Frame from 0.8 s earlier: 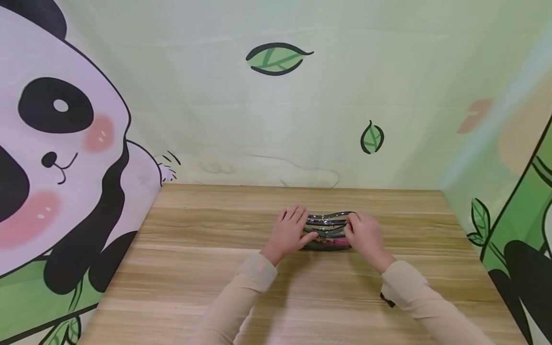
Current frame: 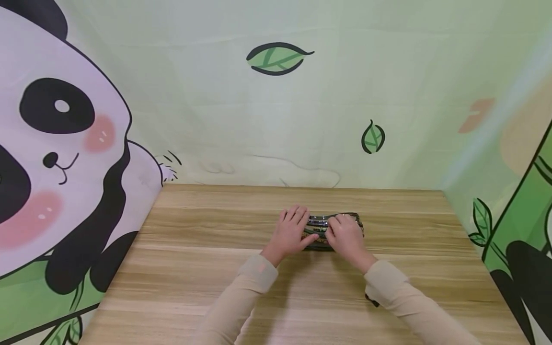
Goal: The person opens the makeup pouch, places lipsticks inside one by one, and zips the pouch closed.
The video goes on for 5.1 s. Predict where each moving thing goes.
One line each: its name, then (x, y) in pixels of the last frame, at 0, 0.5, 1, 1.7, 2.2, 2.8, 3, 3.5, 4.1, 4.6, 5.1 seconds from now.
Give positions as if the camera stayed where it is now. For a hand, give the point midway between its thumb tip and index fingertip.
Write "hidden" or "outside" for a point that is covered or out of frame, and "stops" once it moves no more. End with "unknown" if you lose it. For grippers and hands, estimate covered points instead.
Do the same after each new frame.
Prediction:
right hand: (322, 222) (317, 223) (312, 223) (303, 222) (305, 221) (314, 221) (315, 221) (323, 218) (333, 214) (337, 219) (340, 220)

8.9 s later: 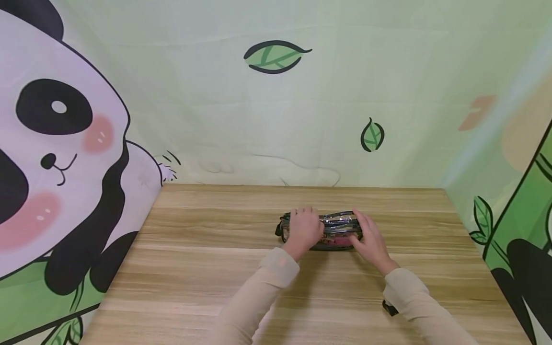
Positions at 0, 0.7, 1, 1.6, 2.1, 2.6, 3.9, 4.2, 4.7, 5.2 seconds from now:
left hand: (310, 216) (302, 215) (300, 215) (297, 216) (296, 217) (294, 218) (278, 216) (276, 214) (274, 214) (270, 215)

